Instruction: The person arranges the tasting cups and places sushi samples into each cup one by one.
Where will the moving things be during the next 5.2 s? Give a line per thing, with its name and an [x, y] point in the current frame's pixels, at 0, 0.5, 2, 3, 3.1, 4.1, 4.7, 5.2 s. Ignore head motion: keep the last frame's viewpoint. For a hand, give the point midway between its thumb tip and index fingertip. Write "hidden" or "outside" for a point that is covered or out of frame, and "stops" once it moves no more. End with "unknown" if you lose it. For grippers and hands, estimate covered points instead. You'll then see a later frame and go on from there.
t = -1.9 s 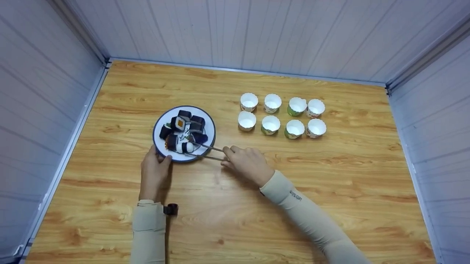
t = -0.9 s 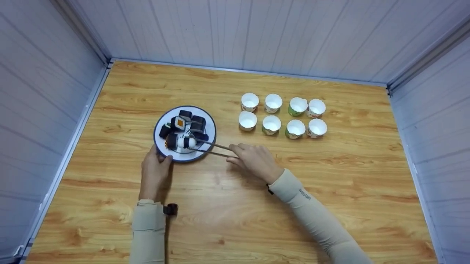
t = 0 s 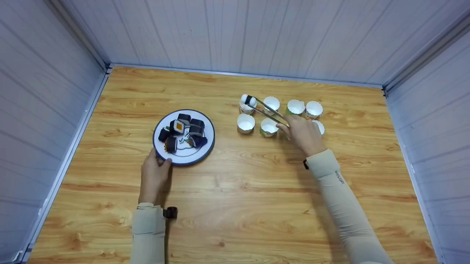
metal tongs: [269, 113] [267, 114] [224, 128] [217, 127] [218, 127] [242, 114] [286, 105] [289, 110]
seaweed-wrapped sushi roll: [197, 123] [197, 123] [197, 123] [197, 123] [197, 123] [220, 107] [267, 96] [270, 102]
right hand: [278, 121] [277, 123] [237, 136] [227, 133] [227, 133] [253, 121] [296, 118] [298, 122]

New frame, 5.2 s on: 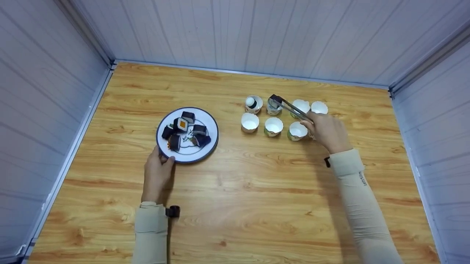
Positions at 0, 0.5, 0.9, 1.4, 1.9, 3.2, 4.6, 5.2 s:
metal tongs: [294, 110] [292, 113] [291, 111] [264, 118] [231, 131] [226, 133] [310, 108] [318, 116]
sushi roll with green center: [200, 130] [200, 130] [200, 130] [200, 130] [200, 130] [202, 127] [290, 96] [300, 105]
right hand: [303, 123] [301, 124] [299, 122] [274, 128] [242, 137] [235, 137] [318, 122] [325, 129]

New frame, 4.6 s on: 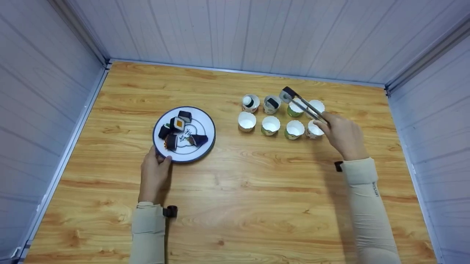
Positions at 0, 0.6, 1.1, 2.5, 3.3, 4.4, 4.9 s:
metal tongs: [307, 107] [315, 115] [314, 116] [233, 120] [205, 119] [233, 115] [280, 109]
sushi roll with green center: [287, 95] [297, 104] stops
seaweed-wrapped sushi roll: [185, 116] [185, 116] [185, 116] [185, 116] [185, 116] [210, 107] [258, 97]
right hand: [315, 120] [322, 127] [320, 128] [244, 127] [217, 124] [243, 121] [290, 118]

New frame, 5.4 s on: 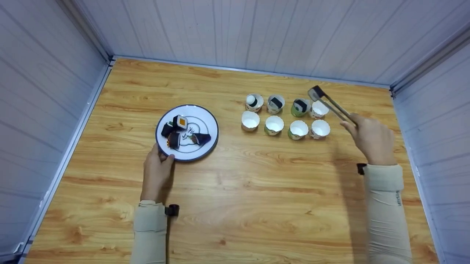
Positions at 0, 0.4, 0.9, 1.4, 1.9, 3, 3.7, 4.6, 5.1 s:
metal tongs: [335, 108] [341, 118] [340, 118] [321, 115] [263, 129] [220, 141] [241, 131] [271, 127] [269, 127]
seaweed-wrapped sushi roll: [316, 93] [322, 104] [319, 108] stops
cone-shaped sushi hand roll: [201, 139] [201, 139] [201, 139] [201, 139] [201, 139] [201, 138] [221, 124] [253, 118] [251, 117]
right hand: [341, 122] [345, 129] [343, 129] [329, 127] [274, 136] [231, 143] [252, 137] [278, 135] [277, 136]

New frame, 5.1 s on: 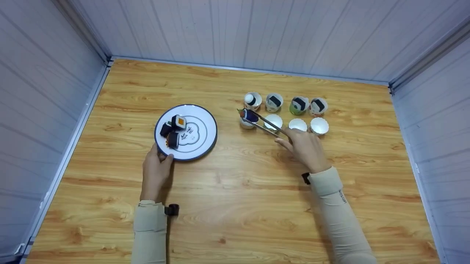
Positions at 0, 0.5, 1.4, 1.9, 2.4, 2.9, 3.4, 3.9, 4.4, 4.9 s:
metal tongs: [268, 125] [267, 124] [264, 121] [246, 125] [210, 129] [199, 124] [200, 124] [222, 124] [270, 125] [290, 128]
sushi roll with orange center: [178, 122] [178, 122] [178, 122] [178, 122] [178, 122] [178, 122] [180, 121] [201, 118] [248, 114] [272, 117]
right hand: [276, 134] [276, 133] [274, 131] [258, 132] [224, 133] [212, 129] [212, 128] [233, 129] [280, 132] [300, 138]

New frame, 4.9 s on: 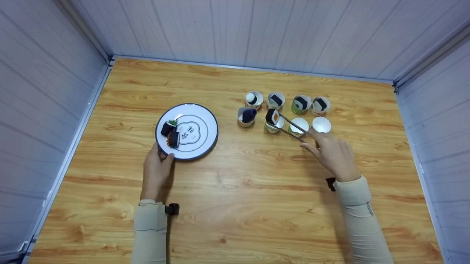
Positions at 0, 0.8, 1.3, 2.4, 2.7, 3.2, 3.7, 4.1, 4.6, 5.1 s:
metal tongs: [291, 128] [290, 129] [273, 131] [196, 141] [193, 142] [202, 140] [237, 135] [274, 133] [318, 137] [321, 141]
gunkan sushi with orange roe: [173, 139] [173, 139] [173, 139] [173, 139] [173, 139] [181, 135] [213, 126] [252, 120] [296, 120] [301, 125]
right hand: [301, 137] [301, 138] [284, 139] [209, 144] [207, 144] [215, 142] [248, 138] [285, 141] [323, 147] [327, 152]

